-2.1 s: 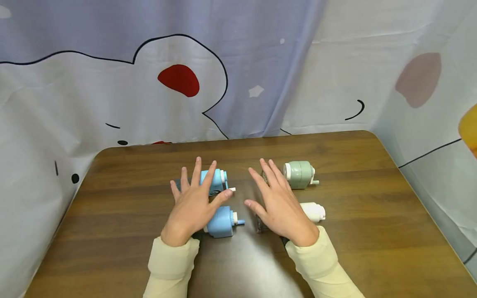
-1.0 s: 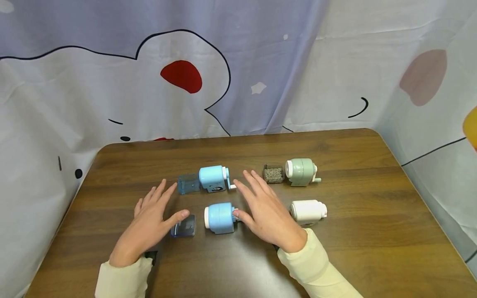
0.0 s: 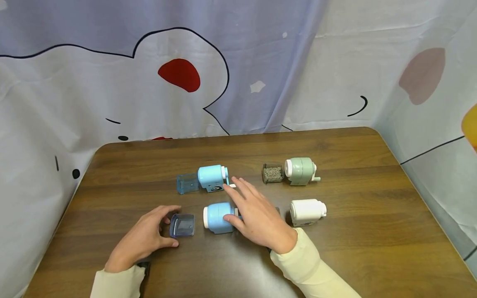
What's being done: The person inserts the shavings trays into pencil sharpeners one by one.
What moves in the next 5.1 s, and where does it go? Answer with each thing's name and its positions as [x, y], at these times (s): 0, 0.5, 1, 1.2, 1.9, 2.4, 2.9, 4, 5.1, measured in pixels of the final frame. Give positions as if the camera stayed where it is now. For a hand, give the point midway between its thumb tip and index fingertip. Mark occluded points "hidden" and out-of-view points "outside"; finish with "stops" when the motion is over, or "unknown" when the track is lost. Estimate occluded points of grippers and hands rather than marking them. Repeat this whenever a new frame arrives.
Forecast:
dark blue transparent shavings tray: [183, 225] [184, 225] [187, 223] [188, 223] [192, 222] [196, 223] [199, 224] [202, 224] hidden
left hand: [180, 223] [181, 224] [184, 222] [185, 222] [190, 222] [195, 222] [199, 223] [207, 220] [213, 219]
right hand: [222, 199] [218, 203] [218, 206] [218, 208] [219, 212] stops

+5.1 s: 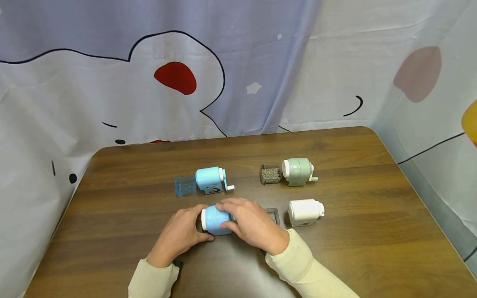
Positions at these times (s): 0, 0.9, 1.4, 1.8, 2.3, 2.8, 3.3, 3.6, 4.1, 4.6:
left hand: [211, 221] [213, 221] [214, 220] [213, 217] [219, 211] [251, 209] [274, 216] [273, 218] [265, 219] [258, 215]
right hand: [216, 214] [216, 214] [215, 214] [223, 208] [249, 202] [272, 197] [288, 197] [294, 199] [296, 203] [298, 204]

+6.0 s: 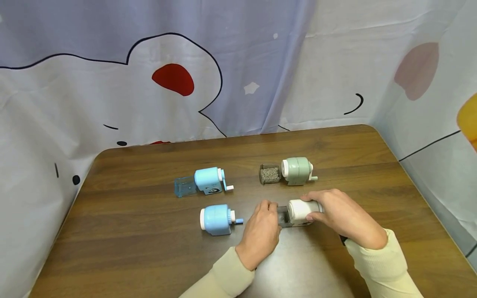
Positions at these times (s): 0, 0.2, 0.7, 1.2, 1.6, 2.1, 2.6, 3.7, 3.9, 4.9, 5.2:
left hand: [274, 214] [274, 214] [273, 215] [276, 215] [279, 214] [282, 214] [281, 214] [284, 215] [284, 215] [287, 215] [289, 214]

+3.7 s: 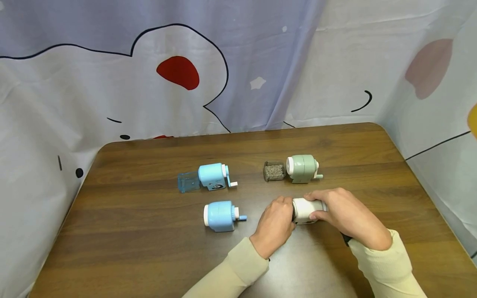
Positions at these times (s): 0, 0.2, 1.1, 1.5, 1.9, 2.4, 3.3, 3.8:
left hand: [288, 213] [288, 213] [292, 213] [293, 212] [293, 211] [292, 207] [200, 160] [182, 168]
right hand: [302, 207] [303, 207] [303, 207] [303, 207] [303, 206] [302, 205] [276, 171] [261, 160]

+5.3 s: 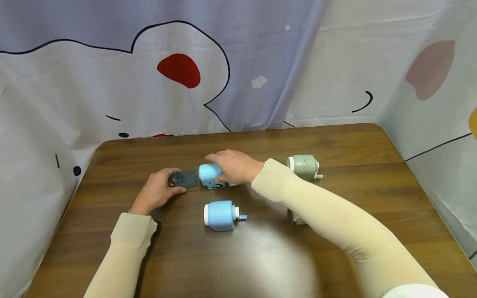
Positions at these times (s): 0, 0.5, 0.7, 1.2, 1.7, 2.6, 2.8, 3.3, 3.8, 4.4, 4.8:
teal transparent shavings tray: [184, 179] [187, 179] [190, 180] [193, 180] [195, 181] [197, 181] [198, 181] [199, 181] [199, 181] [199, 181] hidden
left hand: [182, 179] [184, 180] [187, 181] [191, 180] [195, 180] [200, 180] [202, 179] [203, 180] [204, 181] stops

